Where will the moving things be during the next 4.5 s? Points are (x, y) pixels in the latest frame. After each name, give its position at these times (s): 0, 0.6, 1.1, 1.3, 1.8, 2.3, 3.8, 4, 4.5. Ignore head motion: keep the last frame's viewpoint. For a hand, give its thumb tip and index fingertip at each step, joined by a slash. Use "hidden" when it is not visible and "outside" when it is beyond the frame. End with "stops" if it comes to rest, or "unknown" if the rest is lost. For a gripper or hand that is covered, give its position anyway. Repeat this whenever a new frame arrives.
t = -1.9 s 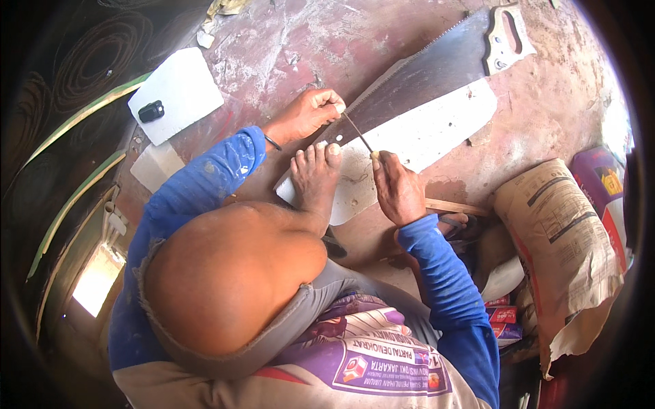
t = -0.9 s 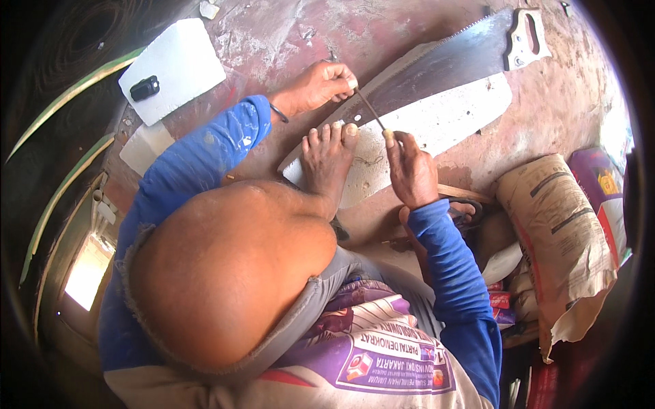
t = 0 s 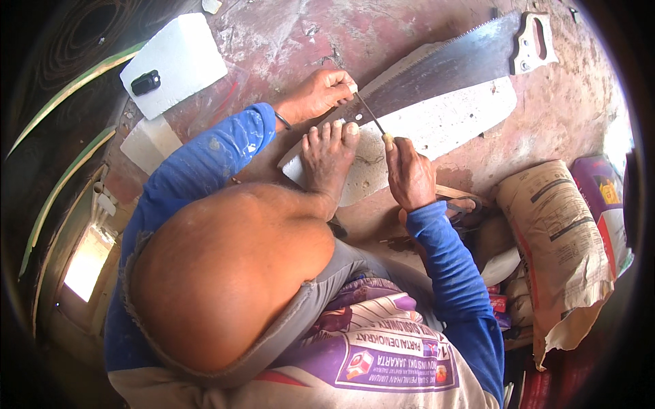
thin metal file with yellowish handle: (376, 121) (379, 121) (378, 120) (364, 97) (385, 124) (372, 105) (380, 116) stops
left hand: (355, 89)/(353, 96) (358, 91)/(355, 98) (357, 88)/(355, 93) (345, 71)/(343, 76) (365, 90)/(361, 97) (347, 72)/(345, 78) (359, 87)/(356, 93) (359, 85)/(356, 90) (362, 83)/(359, 88)
right hand: (389, 146)/(397, 149) (394, 147)/(401, 147) (390, 141)/(399, 147) (378, 122)/(388, 129) (397, 147)/(406, 153) (385, 126)/(396, 134) (394, 138)/(405, 147) stops

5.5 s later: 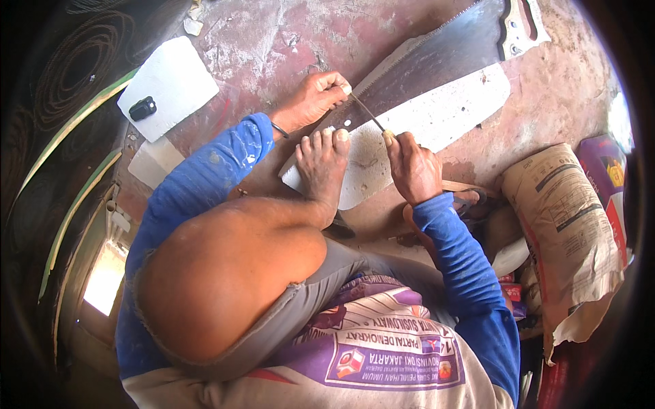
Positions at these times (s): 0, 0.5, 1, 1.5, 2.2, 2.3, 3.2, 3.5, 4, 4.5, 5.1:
thin metal file with yellowish handle: (372, 119) (375, 119) (375, 122) (365, 110) (368, 115) (373, 119) (378, 117) (356, 96) (362, 97) (378, 119) (376, 116)
left hand: (350, 91)/(348, 98) (348, 89)/(347, 94) (351, 91)/(349, 97) (340, 82)/(339, 87) (344, 87)/(343, 91) (348, 91)/(347, 95) (350, 88)/(350, 92) (332, 70)/(332, 75) (340, 76)/(340, 80) (353, 89)/(352, 92) (350, 89)/(350, 92)
right hand: (390, 141)/(402, 150) (387, 139)/(400, 146) (390, 142)/(402, 151) (379, 132)/(392, 139) (382, 138)/(394, 145) (386, 141)/(398, 149) (390, 136)/(403, 143) (374, 117)/(387, 124) (379, 121)/(393, 130) (391, 139)/(404, 147) (392, 138)/(405, 146)

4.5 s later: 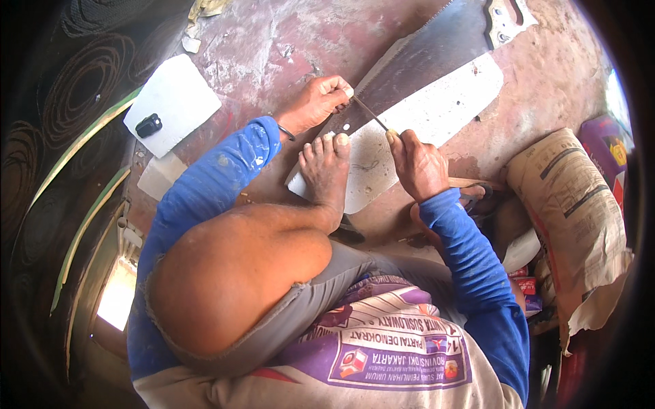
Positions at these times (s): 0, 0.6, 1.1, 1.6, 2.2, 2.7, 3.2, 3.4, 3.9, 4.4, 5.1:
thin metal file with yellowish handle: (377, 120) (374, 117) (360, 103) (358, 100) (374, 114) (375, 112) (354, 92) (369, 105) (354, 94) (377, 111) (371, 105)
left hand: (349, 93)/(349, 96) (347, 93)/(347, 96) (333, 80)/(333, 85) (337, 82)/(337, 86) (344, 89)/(345, 92) (348, 86)/(348, 92) (331, 73)/(331, 77) (341, 83)/(342, 86) (331, 73)/(331, 78) (347, 85)/(346, 89) (344, 83)/(343, 87)
right hand: (391, 139)/(404, 145) (391, 137)/(405, 144) (378, 121)/(392, 126) (377, 121)/(391, 127) (387, 132)/(399, 138) (392, 132)/(406, 140) (373, 110)/(388, 118) (385, 126)/(400, 134) (373, 111)/(389, 121) (389, 128)/(403, 135) (386, 124)/(399, 131)

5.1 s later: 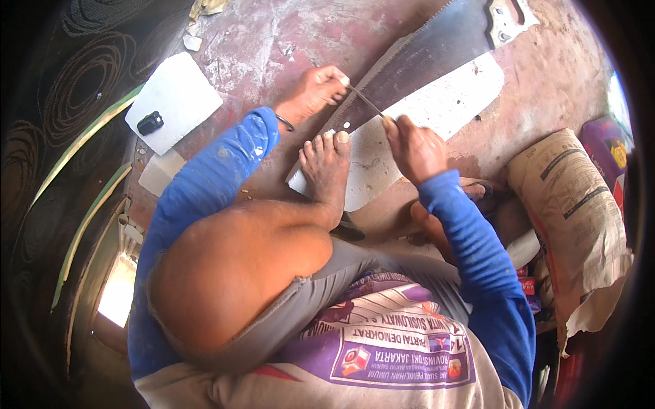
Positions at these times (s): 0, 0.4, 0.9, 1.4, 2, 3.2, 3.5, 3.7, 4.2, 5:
thin metal file with yellowish handle: (372, 105) (372, 113) (355, 93) (378, 112) (380, 111) (353, 92) (381, 113) stops
left hand: (345, 83)/(344, 87) (345, 86)/(345, 90) (333, 73)/(333, 76) (349, 84)/(349, 88) (355, 86)/(355, 90) (328, 69)/(329, 74) (355, 86)/(355, 91) stops
right hand: (386, 124)/(399, 131) (388, 133)/(402, 140) (374, 112)/(389, 119) (391, 129)/(404, 139) (399, 134)/(407, 133) (372, 110)/(386, 114) (397, 135)/(410, 137) (391, 129)/(404, 132) (397, 133)/(409, 136) (398, 132)/(410, 134)

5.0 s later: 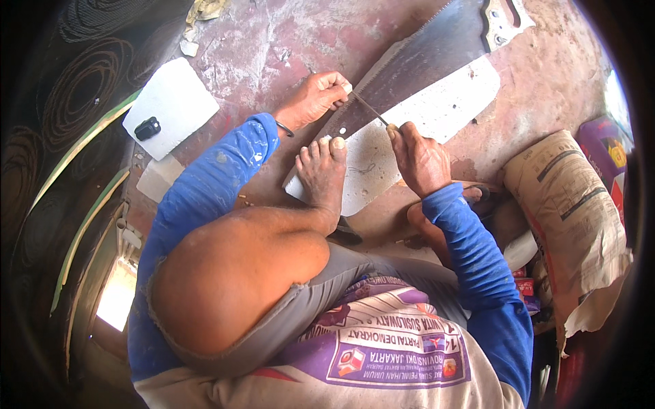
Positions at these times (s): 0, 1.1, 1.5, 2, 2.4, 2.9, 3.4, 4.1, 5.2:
thin metal file with yellowish handle: (377, 115) (359, 98) (370, 108) (380, 113) (349, 89) (375, 107) (375, 111) (378, 111) (355, 90)
left hand: (349, 88)/(349, 92) (332, 76)/(332, 80) (343, 83)/(343, 86) (352, 87)/(352, 90) (326, 70)/(326, 75) (346, 79)/(345, 84) (348, 84)/(348, 89) (351, 85)/(351, 89) (332, 69)/(331, 72)
right hand: (393, 135)/(405, 137) (375, 122)/(388, 125) (384, 128)/(396, 130) (397, 133)/(408, 137) (369, 109)/(383, 113) (388, 127)/(399, 127) (392, 133)/(405, 136) (396, 133)/(407, 134) (374, 110)/(387, 113)

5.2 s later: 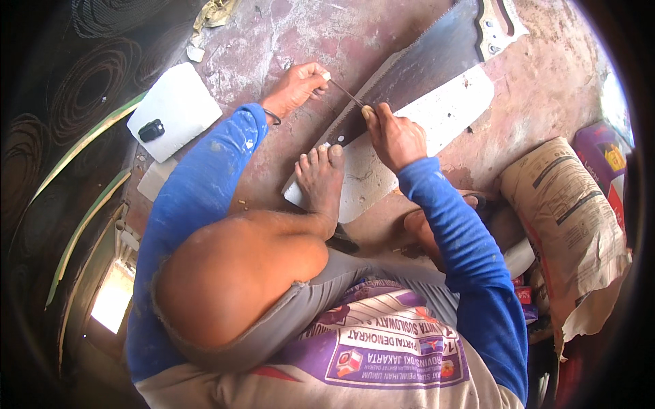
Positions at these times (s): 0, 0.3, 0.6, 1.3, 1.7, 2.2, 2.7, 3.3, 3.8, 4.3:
thin metal file with yellowish handle: (353, 98) (379, 123) (356, 99) (356, 99) (379, 117) (360, 101) (371, 107) (381, 119) (376, 114) (358, 100)
left hand: (331, 77)/(331, 81) (353, 96)/(352, 100) (335, 80)/(334, 83) (335, 80)/(334, 85) (353, 91)/(352, 95) (337, 77)/(336, 82) (346, 83)/(345, 88) (354, 91)/(353, 95) (351, 88)/(350, 93) (336, 76)/(334, 80)
right hand: (372, 118)/(384, 120) (394, 143)/(405, 146) (373, 118)/(386, 123) (375, 121)/(387, 124) (395, 138)/(406, 142) (378, 119)/(391, 125) (384, 126)/(397, 129) (394, 138)/(405, 141) (392, 135)/(404, 140) (375, 119)/(389, 124)

